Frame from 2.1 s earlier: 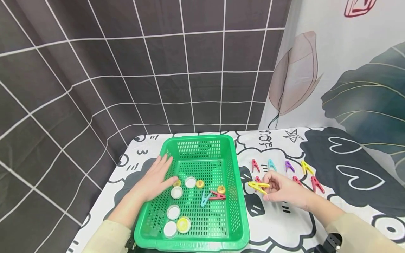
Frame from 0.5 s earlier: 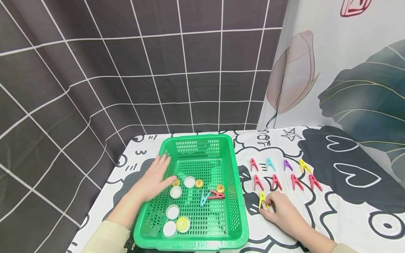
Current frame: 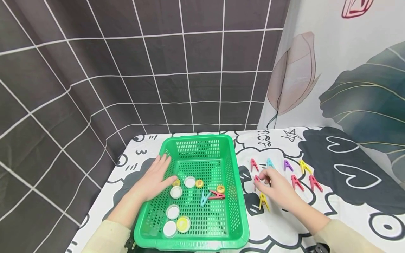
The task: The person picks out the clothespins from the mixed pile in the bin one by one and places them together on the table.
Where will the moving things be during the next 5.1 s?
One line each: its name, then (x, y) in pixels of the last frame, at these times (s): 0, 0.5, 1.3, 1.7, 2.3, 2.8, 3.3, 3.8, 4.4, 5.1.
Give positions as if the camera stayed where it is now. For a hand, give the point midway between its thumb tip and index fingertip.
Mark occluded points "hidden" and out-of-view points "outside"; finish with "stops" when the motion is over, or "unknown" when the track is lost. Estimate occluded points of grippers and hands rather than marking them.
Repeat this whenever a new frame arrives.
light blue clothespin: (205, 199) (205, 199) (205, 199) (205, 199) (205, 198) (199, 196) (194, 180) (216, 173) (249, 172) (278, 193)
right hand: (260, 182) (232, 171) (206, 185) (206, 193) (210, 197) (205, 194) (204, 181) (225, 176) (260, 179) (286, 201)

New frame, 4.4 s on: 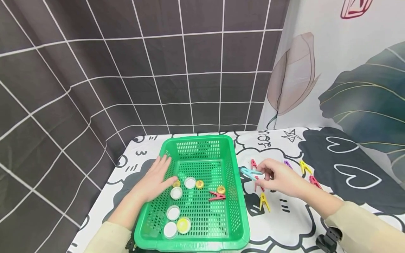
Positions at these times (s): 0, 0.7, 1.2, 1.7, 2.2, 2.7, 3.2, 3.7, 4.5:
light blue clothespin: (249, 173) (279, 194) (284, 200) stops
right hand: (260, 180) (287, 201) (292, 210) (289, 211) (288, 212) (279, 181) (244, 169) (219, 169) (207, 192)

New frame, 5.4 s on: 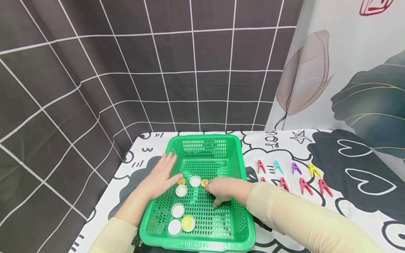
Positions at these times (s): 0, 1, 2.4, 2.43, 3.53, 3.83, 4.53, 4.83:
red clothespin: hidden (201, 196) (266, 176) (268, 176) (305, 192) (312, 198) (314, 206) (313, 206)
right hand: (214, 205) (198, 194) (277, 175) (278, 175) (316, 199) (324, 206) (323, 214) (320, 216)

